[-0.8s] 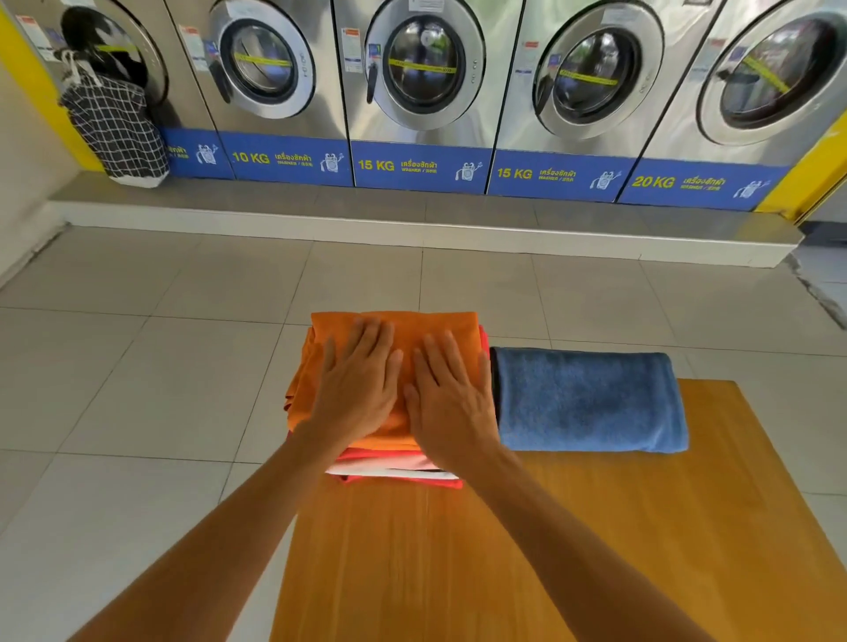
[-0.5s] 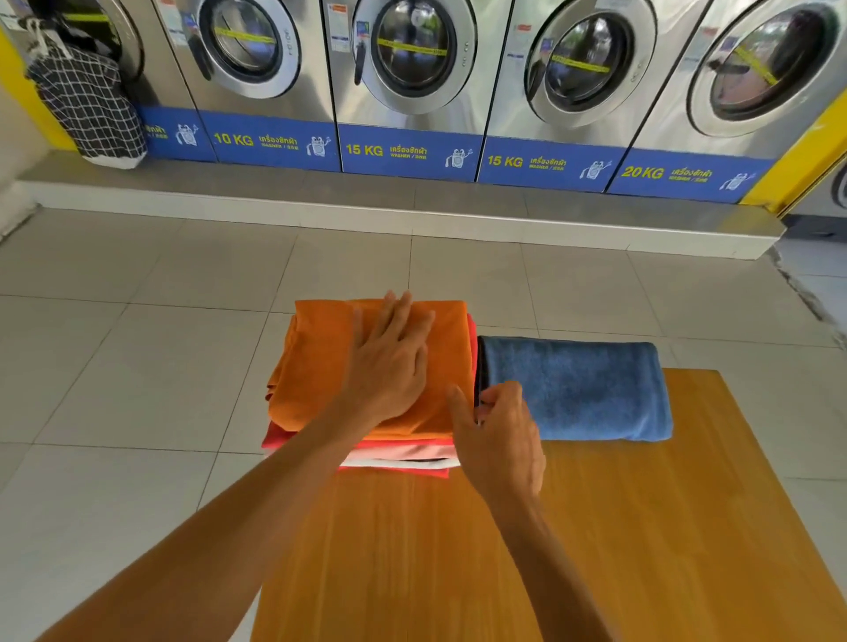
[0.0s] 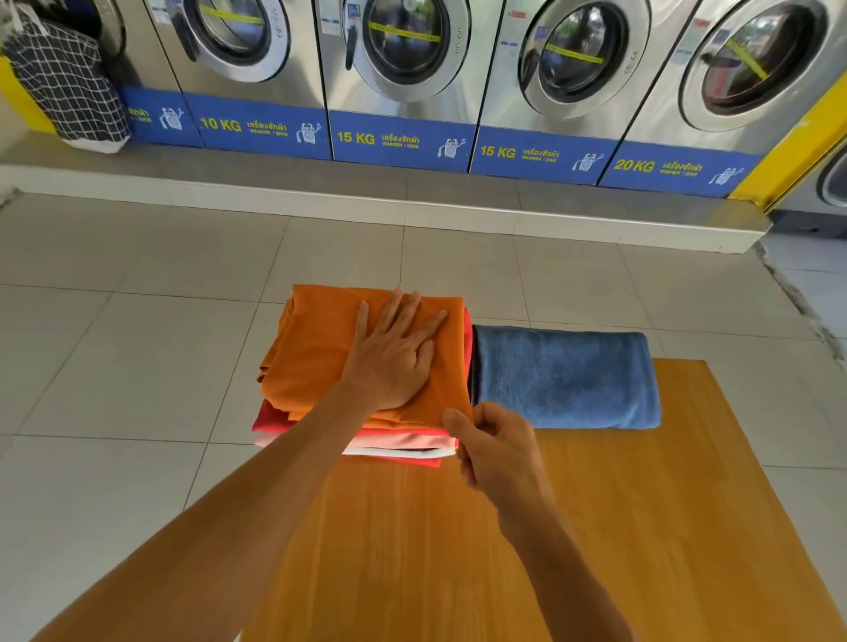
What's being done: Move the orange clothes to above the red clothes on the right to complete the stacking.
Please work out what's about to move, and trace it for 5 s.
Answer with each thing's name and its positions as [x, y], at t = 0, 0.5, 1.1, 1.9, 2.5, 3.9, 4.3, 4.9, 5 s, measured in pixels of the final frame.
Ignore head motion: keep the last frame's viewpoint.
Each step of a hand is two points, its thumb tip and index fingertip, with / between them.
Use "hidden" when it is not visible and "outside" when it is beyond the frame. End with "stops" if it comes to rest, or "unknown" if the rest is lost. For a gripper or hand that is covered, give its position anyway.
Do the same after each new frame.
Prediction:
left hand: [433, 337]/[440, 299] [433, 347]/[426, 301] [302, 290]/[294, 265] [298, 318]/[283, 341] [284, 352]/[283, 366] [257, 375]/[227, 349] [341, 330]/[310, 303] [330, 326]/[297, 306] [290, 323]/[267, 322]
right hand: [445, 414]/[458, 444] [455, 293]/[464, 312] [359, 304]/[362, 271] [320, 340]/[349, 295] [324, 337]/[352, 294] [332, 330]/[351, 290] [441, 343]/[463, 312] [422, 331]/[461, 306] [436, 336]/[468, 315]

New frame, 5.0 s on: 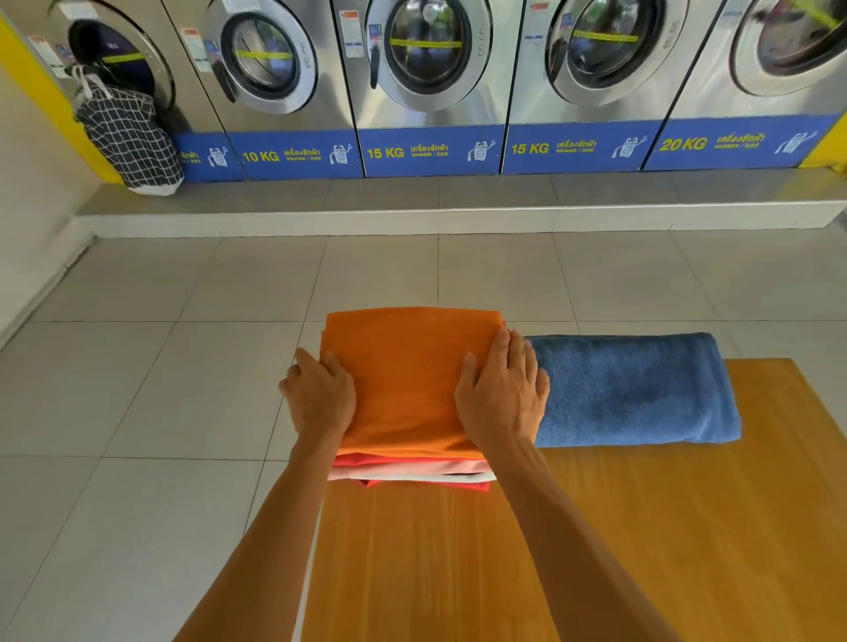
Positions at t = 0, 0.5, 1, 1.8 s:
left hand: [328, 349]/[306, 349] [337, 309]/[340, 337] [331, 298]/[336, 332] [323, 397]/[324, 420]
right hand: [474, 353]/[508, 329] [484, 321]/[490, 357] [492, 286]/[500, 334] [489, 409]/[499, 445]

